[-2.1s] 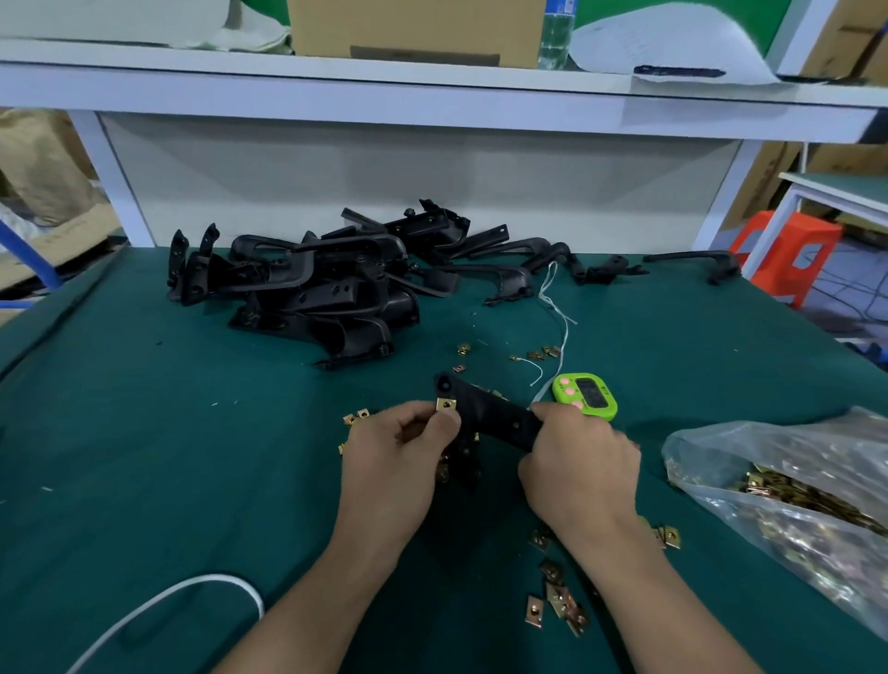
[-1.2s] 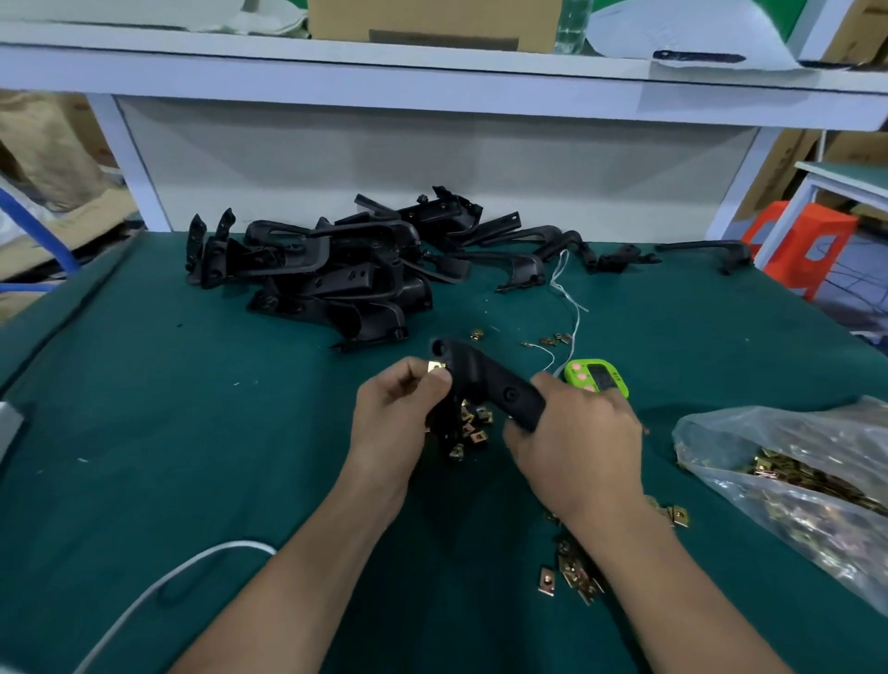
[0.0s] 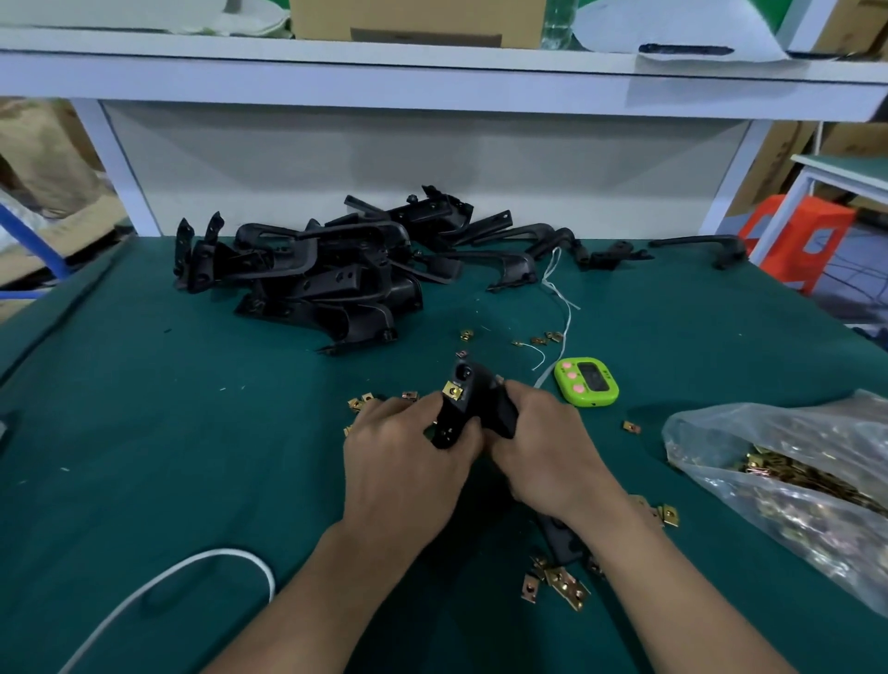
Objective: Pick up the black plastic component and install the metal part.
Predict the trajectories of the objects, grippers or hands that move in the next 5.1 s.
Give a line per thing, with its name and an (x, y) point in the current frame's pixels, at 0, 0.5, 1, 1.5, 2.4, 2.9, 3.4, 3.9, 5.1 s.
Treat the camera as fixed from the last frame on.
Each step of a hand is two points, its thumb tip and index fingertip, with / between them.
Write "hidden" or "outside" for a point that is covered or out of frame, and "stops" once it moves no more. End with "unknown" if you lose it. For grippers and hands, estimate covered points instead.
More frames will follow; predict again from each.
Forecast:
black plastic bracket: (493, 406) (488, 415) (491, 418) (502, 425) (504, 441) (493, 425) (573, 400) (508, 424) (507, 427)
brass clip nut: (452, 391) (446, 397) (448, 399) (459, 398) (458, 392) (457, 389) (457, 390) (457, 390) (465, 418)
left hand: (464, 420)/(447, 438) (478, 405)/(454, 424) (474, 404)/(447, 440) (475, 399)/(473, 418) (470, 409)/(431, 434) (447, 378)/(427, 417) (347, 363)/(338, 371) (454, 394)/(474, 403) (482, 420)/(469, 455)
right hand: (480, 432)/(492, 424) (472, 433)/(475, 428) (472, 436)/(478, 437) (476, 451)/(486, 448) (483, 472)/(487, 467) (464, 454)/(473, 451) (531, 418)/(541, 417) (490, 456)/(498, 442) (499, 465)/(505, 451)

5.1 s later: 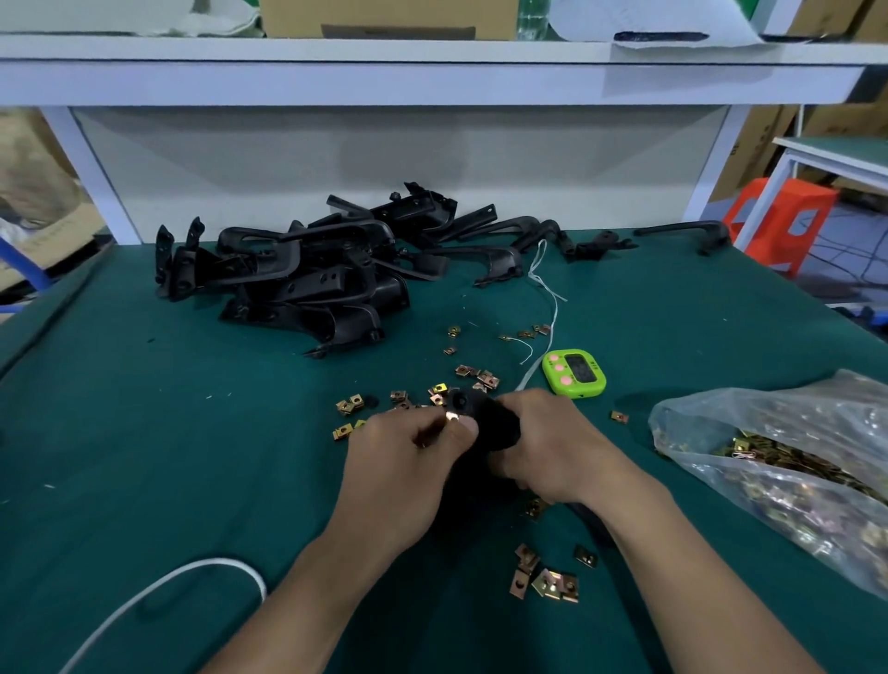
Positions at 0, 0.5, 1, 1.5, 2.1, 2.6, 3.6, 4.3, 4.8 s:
black plastic bracket: (495, 422) (495, 421) (525, 396) (520, 400) (521, 399) (533, 389) (545, 382) (494, 397) (549, 384)
brass clip nut: (452, 416) (458, 418) (498, 371) (494, 372) (495, 371) (513, 357) (541, 344) (478, 363) (535, 348)
left hand: (469, 418)/(458, 452) (478, 424)/(467, 456) (361, 403)/(388, 402) (434, 442)/(441, 431) (423, 406)/(436, 405) (431, 452)/(448, 457) (435, 417)/(448, 414) (446, 399)/(448, 398) (457, 444)/(466, 432)
right hand: (489, 461)/(494, 447) (492, 452)/(507, 446) (508, 420)/(517, 416) (500, 423)/(513, 417) (496, 423)/(512, 416) (503, 407)/(514, 404) (516, 387)/(528, 379) (429, 412)/(448, 409) (518, 407)/(528, 405)

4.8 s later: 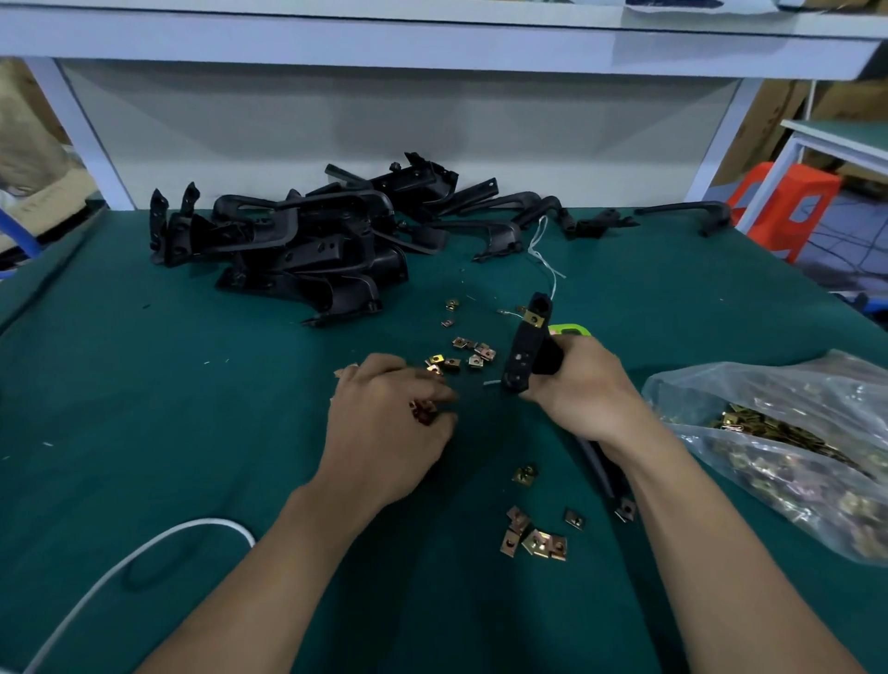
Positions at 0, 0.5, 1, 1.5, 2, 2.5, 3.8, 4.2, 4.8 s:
black plastic bracket: (545, 356) (537, 362) (511, 377) (511, 380) (513, 373) (513, 372) (510, 379) (502, 389) (493, 401)
brass clip nut: (533, 320) (522, 330) (495, 339) (493, 346) (487, 350) (489, 351) (484, 363) (475, 386) (467, 403)
brass clip nut: (524, 475) (513, 451) (464, 397) (461, 386) (456, 379) (465, 392) (469, 406) (468, 433) (486, 445)
left hand: (452, 412)/(462, 400) (503, 452)/(508, 443) (457, 412)/(462, 412) (454, 392)/(480, 382) (461, 392)/(460, 367) (465, 400)/(474, 378) (463, 422)/(472, 396) (457, 460)/(462, 442) (480, 466)/(495, 427)
right hand: (513, 378)/(524, 376) (510, 383)/(521, 382) (468, 418)/(464, 394) (479, 428)/(471, 405) (495, 398)/(494, 369) (494, 400)/(491, 377) (496, 408)/(495, 393) (498, 412)/(487, 383) (513, 411)/(492, 396)

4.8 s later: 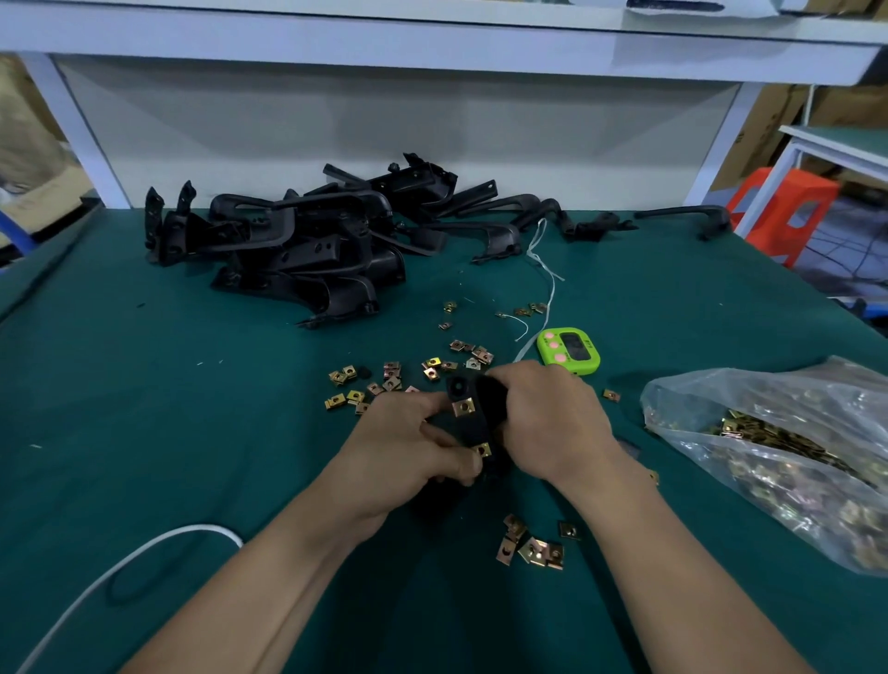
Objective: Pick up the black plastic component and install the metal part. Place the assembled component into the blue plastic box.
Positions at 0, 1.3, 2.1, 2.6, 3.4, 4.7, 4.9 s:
black plastic bracket: (490, 406) outside hidden hidden hidden hidden hidden
black plastic bracket: (494, 236) (494, 236) (494, 236) (494, 236) (445, 241) (433, 348) (500, 343)
brass clip nut: (463, 407) (844, 299) hidden hidden hidden hidden hidden
brass clip nut: (483, 450) (806, 344) hidden hidden hidden hidden hidden
left hand: (477, 472)/(492, 432) (837, 358)/(864, 373) (843, 324)/outside (432, 324)/(460, 321) (396, 378)/(397, 368) (406, 341)/(426, 338) (403, 352)/(421, 345)
right hand: (511, 416)/(489, 400) outside outside/(881, 335) (541, 288)/(520, 280) (465, 257)/(481, 227) (451, 386)/(449, 320) (500, 358)/(512, 353)

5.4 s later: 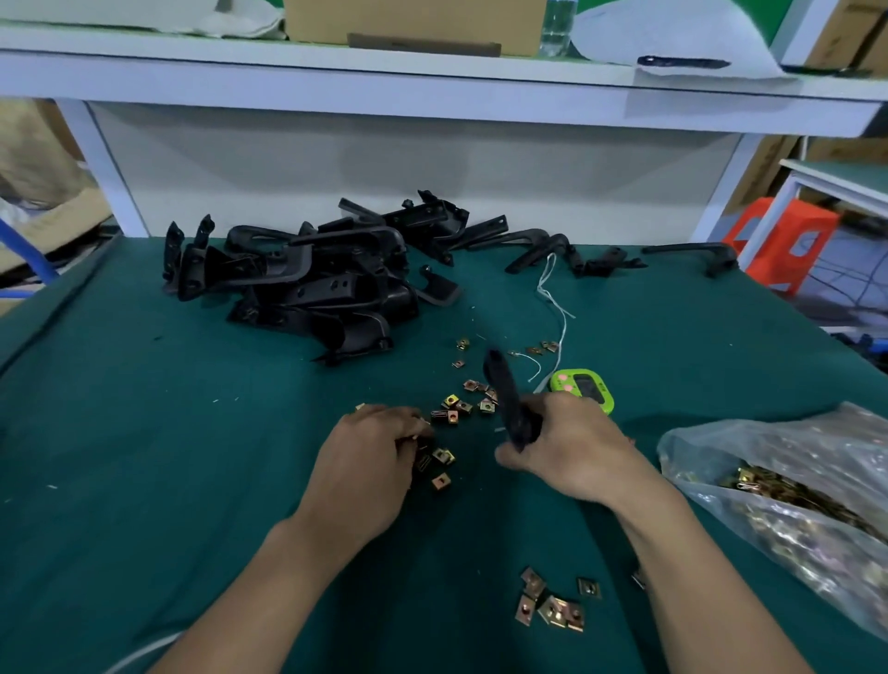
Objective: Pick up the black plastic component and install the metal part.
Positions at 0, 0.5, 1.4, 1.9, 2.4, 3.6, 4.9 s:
black plastic bracket: (522, 418) (532, 372) (496, 415) (493, 422) (492, 418) (491, 423) (557, 382)
brass clip nut: hidden (472, 428) (449, 415) (443, 420) (439, 415) (439, 417) (527, 356)
left hand: (408, 436)/(433, 428) (473, 455)/(479, 411) (446, 423)/(448, 405) (442, 433)/(439, 407) (441, 428)/(437, 405) (438, 430)/(435, 408) (453, 420)/(457, 396)
right hand: (498, 449)/(515, 446) (469, 432)/(493, 418) (520, 434)/(511, 420) (518, 438)/(488, 403) (515, 438)/(495, 416) (509, 441)/(486, 399) (561, 404)/(569, 396)

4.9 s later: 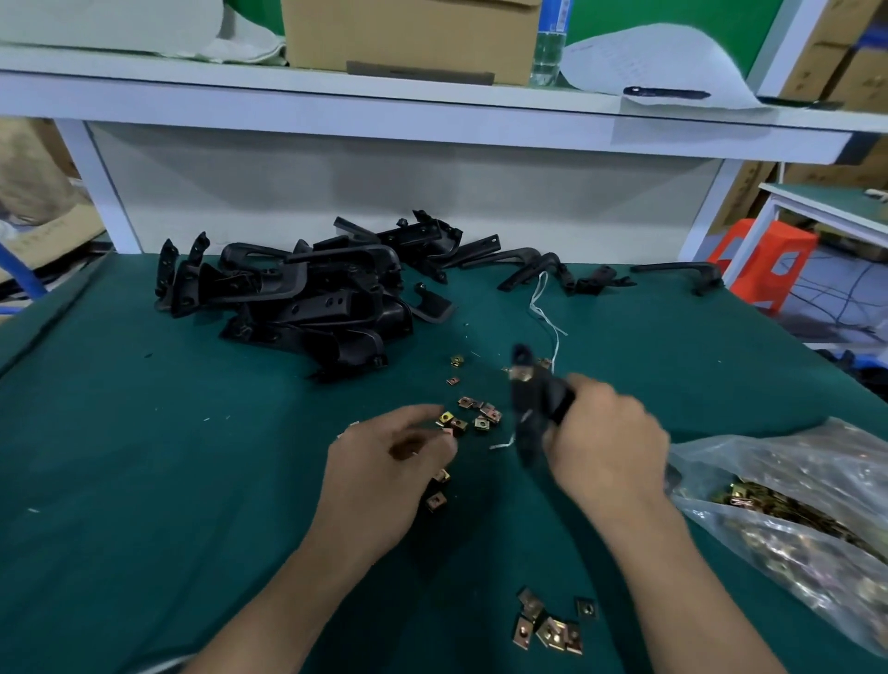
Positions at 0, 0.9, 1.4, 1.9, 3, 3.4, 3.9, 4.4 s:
black plastic bracket: (551, 399) (524, 391) (657, 444) (517, 444) (508, 439) (508, 439) (500, 444) (492, 458)
brass clip nut: (520, 372) (551, 360) (629, 386) (486, 409) (478, 424) (477, 423) (467, 430) (463, 442)
brass clip nut: hidden hidden hidden (438, 439) (450, 444) (455, 466) (470, 486) (487, 502)
left hand: (449, 438)/(452, 413) (472, 483)/(480, 426) (451, 466)/(448, 471) (442, 448)/(432, 470) (440, 442)/(462, 471) (451, 477)/(461, 462) (468, 485)/(474, 452) (511, 524)/(498, 472)
right hand: (555, 420)/(563, 412) (462, 455)/(468, 443) (650, 480)/(674, 489) (520, 466)/(527, 451) (517, 461)/(512, 443) (514, 461)/(511, 442) (530, 471)/(515, 456) (473, 490)/(476, 458)

